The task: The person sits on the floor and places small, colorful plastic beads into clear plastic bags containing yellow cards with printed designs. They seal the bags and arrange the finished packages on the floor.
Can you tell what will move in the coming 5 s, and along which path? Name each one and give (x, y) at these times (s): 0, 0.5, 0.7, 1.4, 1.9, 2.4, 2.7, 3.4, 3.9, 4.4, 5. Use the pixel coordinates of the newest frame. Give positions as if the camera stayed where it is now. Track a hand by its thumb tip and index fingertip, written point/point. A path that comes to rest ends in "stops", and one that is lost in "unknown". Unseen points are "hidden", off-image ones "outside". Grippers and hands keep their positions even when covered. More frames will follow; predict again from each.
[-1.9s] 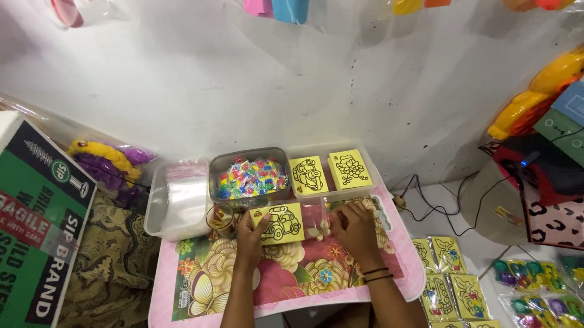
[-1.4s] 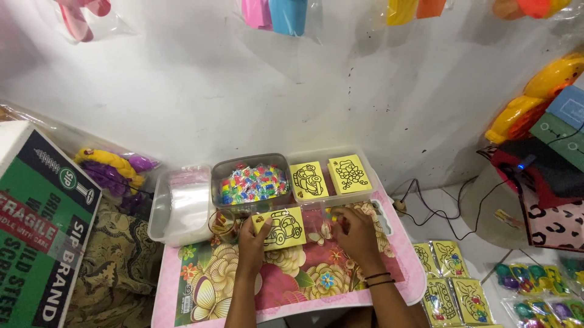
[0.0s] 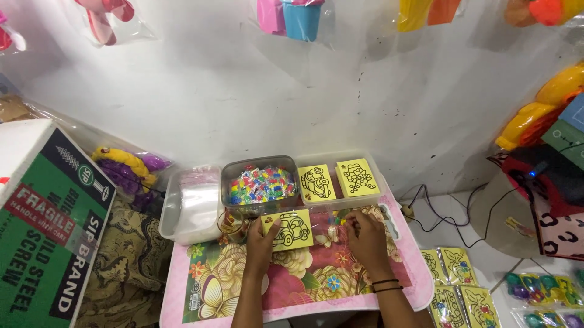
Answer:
clear plastic bag with yellow car card: (294, 230) (294, 230) (293, 230) (296, 230) (297, 233) (299, 235) (300, 235) (302, 237) (301, 233) (303, 236) (303, 237)
small strip packet of colorful beads: (339, 220) (341, 221) (340, 221) (329, 225) (326, 227) (309, 225) (308, 222) (296, 224) (294, 220) (292, 223) (291, 225)
left hand: (278, 222)/(279, 218) (277, 222)/(279, 220) (277, 222)/(279, 219) (280, 223)/(281, 220) (281, 225)/(282, 222) (285, 229)/(286, 219) (286, 230)/(286, 224) (290, 233)/(289, 229) (288, 229)/(288, 224) (290, 229)/(287, 236) (285, 227)/(290, 226)
right hand: (348, 227)/(346, 219) (349, 227)/(348, 220) (347, 227)/(346, 220) (335, 230)/(334, 216) (337, 234)/(341, 220) (323, 229)/(333, 218) (322, 226)/(330, 218) (305, 226)/(316, 231) (309, 224)/(308, 223) (307, 226)/(309, 225) (303, 226)/(306, 225)

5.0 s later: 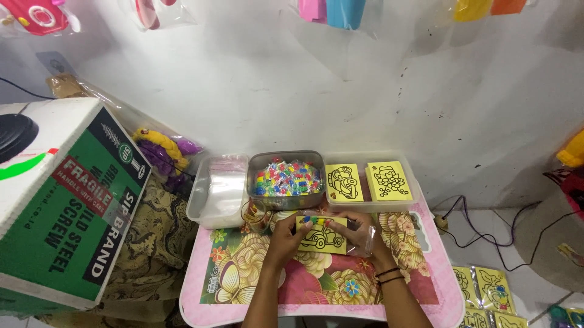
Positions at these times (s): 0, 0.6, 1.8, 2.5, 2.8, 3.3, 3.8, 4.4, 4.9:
clear plastic bag with yellow car card: (327, 235) (329, 236) (330, 237) (332, 237) (330, 238) (329, 239) (327, 240) (319, 222) (320, 220)
small strip packet of colorful beads: (316, 221) (319, 221) (319, 222) (317, 223) (316, 223) (316, 225) (315, 224) (300, 212) (300, 211)
left hand: (309, 223)/(314, 222) (311, 226)/(316, 230) (314, 230)/(316, 224) (314, 232)/(316, 226) (313, 231)/(315, 223) (314, 232)/(315, 237) (314, 230)/(313, 235) (300, 217)/(306, 225) (301, 215)/(308, 223)
right hand: (328, 223)/(331, 223) (331, 222)/(335, 229) (333, 229)/(334, 227) (332, 227)/(338, 230) (332, 230)/(338, 230) (331, 229)/(339, 232) (328, 233)/(337, 232) (367, 205)/(355, 212) (362, 207)/(354, 211)

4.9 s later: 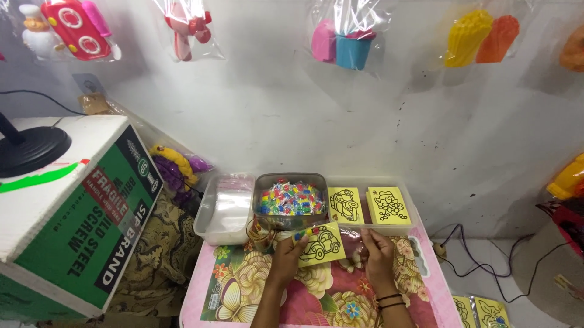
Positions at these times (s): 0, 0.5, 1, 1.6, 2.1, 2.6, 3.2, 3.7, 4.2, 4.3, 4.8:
clear plastic bag with yellow car card: (324, 244) (320, 245) (321, 258) (321, 256) stops
right hand: (364, 233)/(357, 236) (377, 229)/(369, 238) (280, 210)/(295, 224) (283, 209)/(285, 211) (289, 216)/(302, 224) (309, 203)/(307, 199) (321, 199)/(328, 187) (305, 194)/(298, 193) (310, 215)/(303, 219) (308, 216)/(310, 223) (304, 208)/(313, 220)

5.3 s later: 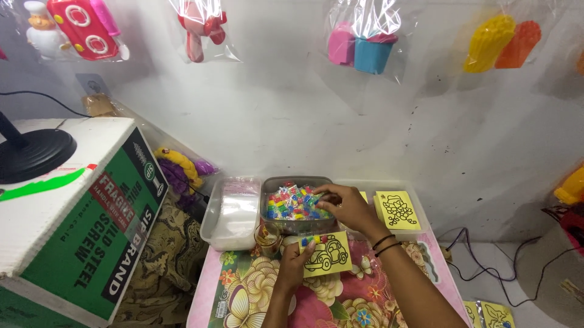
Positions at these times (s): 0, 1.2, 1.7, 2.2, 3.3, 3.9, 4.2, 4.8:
clear plastic bag with yellow car card: (330, 253) (330, 253) (330, 254) (324, 256) (339, 252) (337, 248) (326, 269) (326, 255)
small strip packet of colorful beads: (316, 197) (389, 240) (386, 228) (340, 206) hidden hidden hidden hidden
thin wooden stick: hidden hidden hidden hidden hidden hidden (287, 236) (377, 241)
left hand: (313, 244)/(320, 252) (310, 243)/(317, 253) (313, 244)/(319, 252) (312, 245)/(316, 255) (292, 267)/(296, 267) (314, 263)/(318, 263) (316, 254)/(320, 255) (308, 246)/(314, 252)
right hand: (320, 207)/(313, 194) (405, 238)/(400, 239) (395, 234)/(403, 233) (341, 213)/(334, 203) (275, 249)/(270, 238) (273, 245)/(266, 242) (295, 240)/(291, 238) (382, 242)/(380, 242)

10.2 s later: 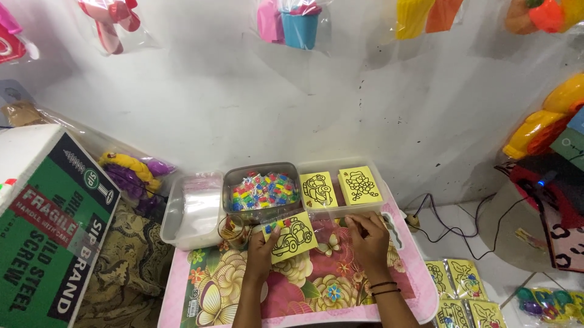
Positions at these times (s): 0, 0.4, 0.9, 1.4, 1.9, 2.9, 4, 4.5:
clear plastic bag with yellow car card: (296, 236) (295, 236) (296, 236) (296, 236) (296, 236) (297, 238) (312, 241) (311, 239)
small strip packet of colorful beads: (277, 226) (277, 225) (277, 225) (278, 226) (278, 226) (278, 226) (294, 228) (295, 228)
left hand: (277, 230)/(285, 235) (277, 229)/(284, 235) (277, 230)/(284, 236) (277, 230)/(284, 240) (276, 230)/(284, 236) (275, 231)/(279, 239) (292, 237)/(295, 233) (297, 248)/(299, 240)
right hand: (347, 222)/(346, 218) (351, 220)/(351, 217) (346, 223)/(346, 219) (344, 225)/(343, 221) (348, 224)/(346, 219) (352, 221)/(353, 216) (335, 238)/(337, 238) (333, 238)/(333, 234)

